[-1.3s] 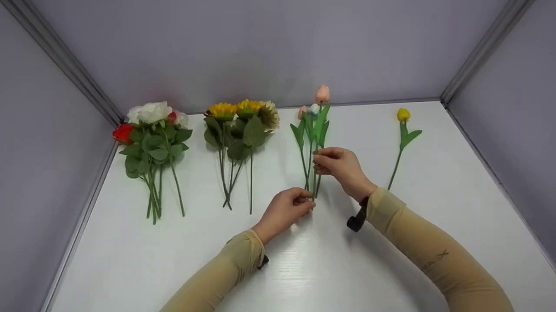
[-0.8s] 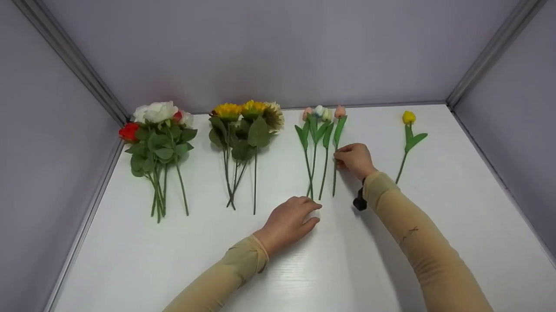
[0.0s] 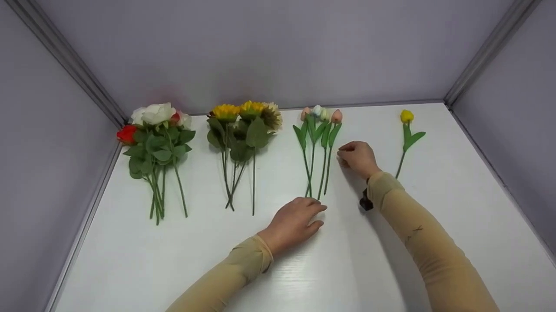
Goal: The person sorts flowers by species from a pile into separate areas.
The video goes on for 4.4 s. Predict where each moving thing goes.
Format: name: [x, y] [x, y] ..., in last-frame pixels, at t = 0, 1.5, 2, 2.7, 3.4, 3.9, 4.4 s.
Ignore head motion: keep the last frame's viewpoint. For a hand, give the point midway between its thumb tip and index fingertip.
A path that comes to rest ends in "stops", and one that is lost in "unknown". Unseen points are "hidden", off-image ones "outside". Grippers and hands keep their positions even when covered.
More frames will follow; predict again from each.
yellow tulip: [406, 145] [407, 147] [365, 132] [324, 123] [315, 128] [328, 138] [328, 144]
left hand: [325, 213] [356, 215] [345, 199] [322, 198] [321, 198] [312, 194] [307, 185]
right hand: [340, 151] [410, 164] [367, 151] [319, 157] [316, 158] [328, 154] [326, 159]

